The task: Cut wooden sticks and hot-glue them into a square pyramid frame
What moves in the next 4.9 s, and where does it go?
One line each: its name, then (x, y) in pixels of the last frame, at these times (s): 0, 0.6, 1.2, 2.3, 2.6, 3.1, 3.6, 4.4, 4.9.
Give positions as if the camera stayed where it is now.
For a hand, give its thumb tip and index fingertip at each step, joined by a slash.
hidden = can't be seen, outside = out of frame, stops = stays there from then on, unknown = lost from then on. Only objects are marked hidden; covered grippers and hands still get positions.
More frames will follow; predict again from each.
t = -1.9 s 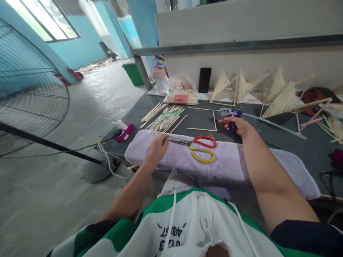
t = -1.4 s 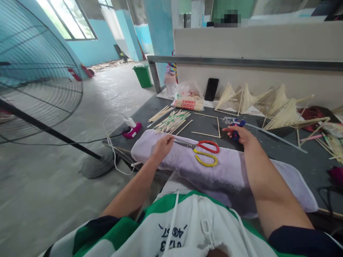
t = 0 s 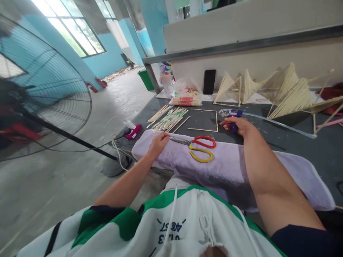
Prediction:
blue hot glue gun: (233, 116) (236, 115) (215, 111) (218, 109) (216, 110) (212, 113) (211, 115) (218, 115) (209, 115)
thin wooden stick: (181, 125) (185, 121) (199, 132) (197, 144) (195, 135) (192, 126) (188, 119) (177, 115) (190, 121)
left hand: (168, 138)/(170, 139) (182, 123)/(182, 124) (208, 130)/(208, 132) (206, 142)/(206, 149) (202, 133)/(203, 137) (197, 123)/(199, 123) (193, 115)/(192, 116) (180, 112)/(180, 113) (195, 119)/(194, 120)
right hand: (224, 121)/(224, 120) (222, 120)/(224, 119) (211, 120)/(214, 119) (215, 115)/(220, 116) (212, 118)/(216, 120) (208, 120)/(216, 121) (208, 121)/(216, 123) (217, 118)/(221, 121) (207, 121)/(213, 124)

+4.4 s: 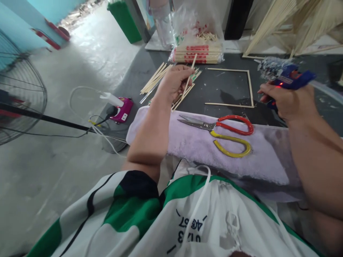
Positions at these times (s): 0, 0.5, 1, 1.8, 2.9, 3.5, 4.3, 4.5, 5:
blue hot glue gun: (286, 76) (278, 78) (278, 79) (278, 80) (309, 68) (293, 81) stops
thin wooden stick: (189, 78) (214, 89) (218, 90) (218, 92) (212, 86) (205, 85) (195, 85) (195, 87) (195, 89)
left hand: (192, 72)/(192, 74) (222, 85)/(218, 88) (228, 86)/(222, 90) (227, 88)/(223, 91) (220, 82)/(217, 85) (213, 80)/(211, 83) (202, 78)/(199, 80) (203, 80)/(200, 82) (201, 83)/(198, 85)
right hand: (259, 82)/(264, 88) (247, 89)/(255, 93) (247, 90)/(256, 94) (249, 90)/(257, 97) (280, 78)/(286, 81) (301, 71)/(286, 78) (228, 67)/(221, 63) (226, 73)/(218, 68) (222, 79)/(214, 73)

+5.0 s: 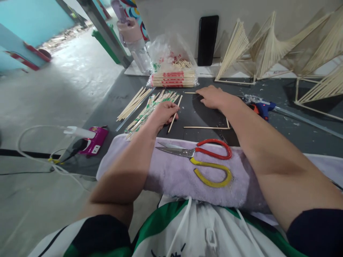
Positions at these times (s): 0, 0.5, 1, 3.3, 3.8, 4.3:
thin wooden stick: (175, 114) (176, 107) (177, 106) (176, 108) stops
left hand: (180, 109)/(178, 110) (180, 105)/(180, 106) (179, 105)/(183, 105) stops
right hand: (201, 101)/(194, 96) (201, 101)/(195, 97) (202, 102)/(195, 96) (192, 99)/(188, 97) stops

